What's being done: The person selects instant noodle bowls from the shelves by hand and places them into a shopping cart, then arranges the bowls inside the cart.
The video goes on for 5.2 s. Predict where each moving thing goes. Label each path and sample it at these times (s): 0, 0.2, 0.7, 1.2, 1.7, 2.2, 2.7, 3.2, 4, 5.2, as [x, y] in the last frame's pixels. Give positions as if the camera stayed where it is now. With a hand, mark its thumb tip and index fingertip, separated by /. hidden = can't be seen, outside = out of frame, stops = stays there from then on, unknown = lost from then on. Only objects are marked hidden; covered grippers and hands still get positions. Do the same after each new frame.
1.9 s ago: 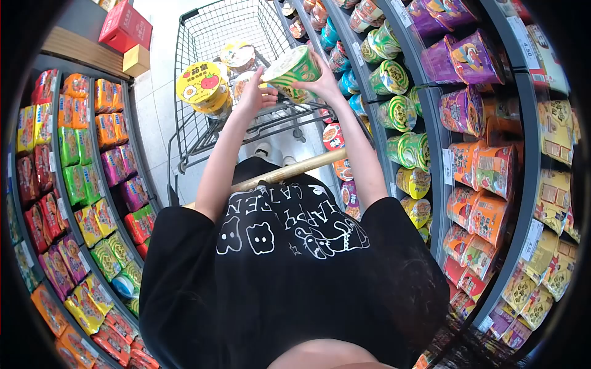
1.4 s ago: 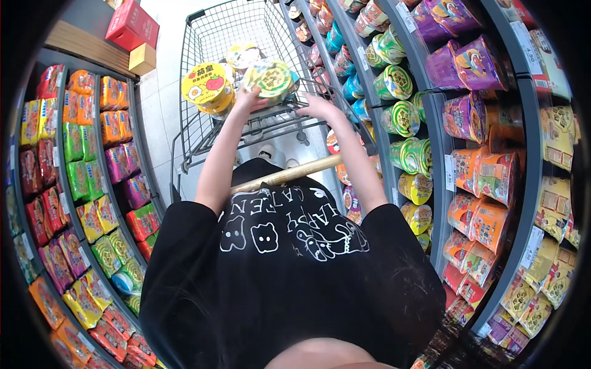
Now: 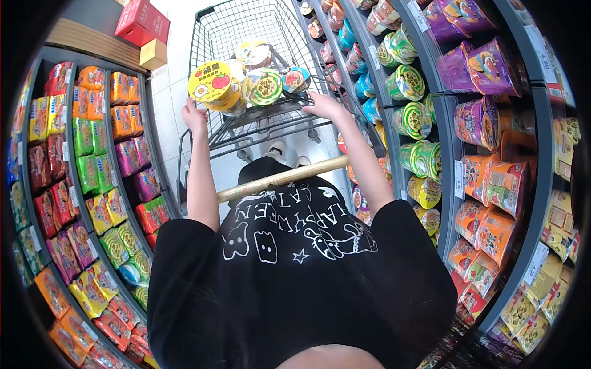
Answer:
yellow tomato-and-egg noodle bowl: [211, 83] [212, 82] [275, 53] [300, 84] [301, 85] [301, 86] [304, 87] [297, 87] stops
purple noodle bowl: [492, 67] [492, 67] [492, 67] [492, 67] [492, 67] [492, 67] [492, 67] [492, 67] [497, 72] [285, 57]
left hand: [189, 100]/[194, 104] [214, 91]/[208, 93] [268, 70]/[262, 63] [285, 95]/[278, 77] unknown
right hand: [302, 110]/[309, 94] [303, 111]/[310, 95] [302, 111]/[309, 95] [304, 107]/[312, 96] [306, 107]/[313, 96] [306, 106]/[313, 95] [307, 106]/[315, 95] [352, 65]/[353, 54] [479, 68]/[516, 102] [307, 58]/[297, 50]

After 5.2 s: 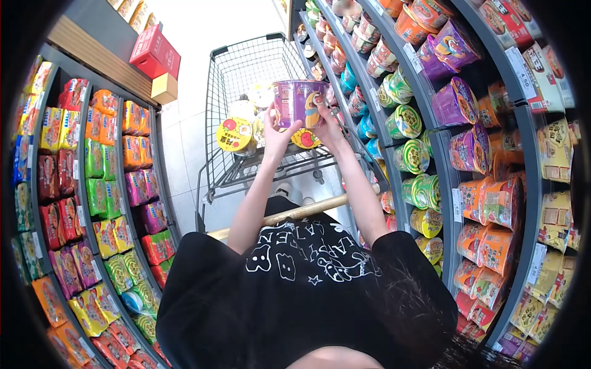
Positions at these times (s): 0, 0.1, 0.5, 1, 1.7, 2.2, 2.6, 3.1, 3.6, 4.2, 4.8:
purple noodle bowl: [298, 104] [299, 106] [305, 109] [303, 108] [305, 102] [308, 102] [356, 86] [480, 103] [479, 95] [480, 100] [480, 100]
left hand: [301, 122]/[276, 102] [307, 126]/[277, 104] [312, 130]/[278, 102] [310, 128]/[277, 102] [275, 113]/[299, 105] [284, 113]/[297, 113] [301, 122]/[304, 115] [322, 149]/[311, 135] [319, 151]/[308, 143] [311, 157]/[306, 153] [270, 138]/[271, 148]
right hand: [320, 107]/[310, 98] [323, 106]/[313, 97] [316, 113]/[320, 99] [313, 112]/[319, 97] [337, 106]/[311, 100] [336, 107]/[314, 101] [377, 107]/[354, 89] [454, 109]/[502, 132] [465, 96]/[501, 120] [293, 148]/[290, 142] [294, 156]/[296, 145]

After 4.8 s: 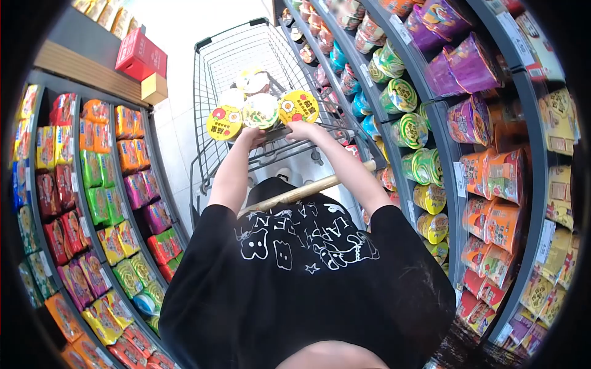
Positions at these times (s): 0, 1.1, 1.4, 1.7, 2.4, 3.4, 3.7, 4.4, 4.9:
green noodle bowl: [261, 112] [307, 73] [331, 83] [386, 135] [389, 172] [407, 172] [413, 135] stops
left hand: [261, 124]/[264, 134] [281, 94]/[287, 100] [301, 101]/[304, 109] [345, 156]/[349, 139] [355, 184]/[351, 143] [353, 162]/[355, 157] [352, 155]/[354, 153] [348, 144]/[352, 146] [334, 150]/[333, 155]
right hand: [286, 140]/[287, 128] [332, 73]/[317, 66] [343, 95]/[344, 75] [395, 165]/[400, 121] [382, 195]/[387, 167] [407, 190]/[402, 177] [413, 139]/[414, 142] [416, 135]/[419, 136] [310, 119]/[313, 107]

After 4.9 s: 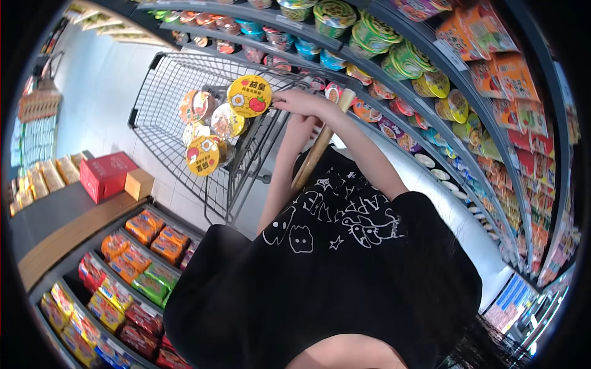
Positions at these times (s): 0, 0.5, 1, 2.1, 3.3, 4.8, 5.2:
yellow tomato-and-egg noodle bowl: [249, 96] [254, 95] [259, 92] [248, 104] [248, 104] [248, 104] [238, 106]
yellow noodle bowl with noodle photo lid: [228, 121] [228, 121] [227, 123] [158, 72] [442, 115] [434, 83] [434, 83]
left hand: [318, 116]/[320, 119] [217, 122]/[219, 125] [228, 126]/[236, 126] [155, 90]/[155, 88] [331, 129]/[333, 119] [253, 100]/[252, 96] [232, 111]/[220, 114]
right hand: [274, 105]/[267, 92] [277, 109]/[275, 96] [275, 110]/[275, 99] [264, 106]/[267, 76] [447, 123]/[440, 118] [331, 115]/[331, 106] [332, 112]/[329, 103]

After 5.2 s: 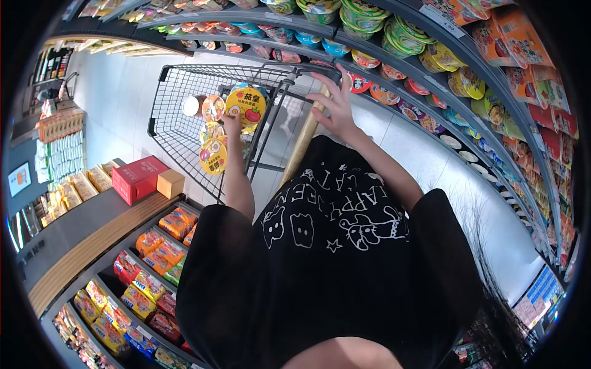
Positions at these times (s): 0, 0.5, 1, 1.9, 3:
yellow tomato-and-egg noodle bowl: [246, 106] [243, 97] [195, 127] [199, 166] [199, 166]
yellow noodle bowl with noodle photo lid: hidden [239, 124] [239, 124] [239, 124] [249, 132]
left hand: [239, 112]/[229, 116] [232, 109]/[237, 112] [184, 145]/[191, 145] [205, 117]/[205, 118] [226, 138]/[228, 134]
right hand: [313, 107]/[310, 98] [315, 107]/[310, 97] [317, 105]/[314, 95] [316, 105]/[312, 94] [340, 126]/[343, 118]

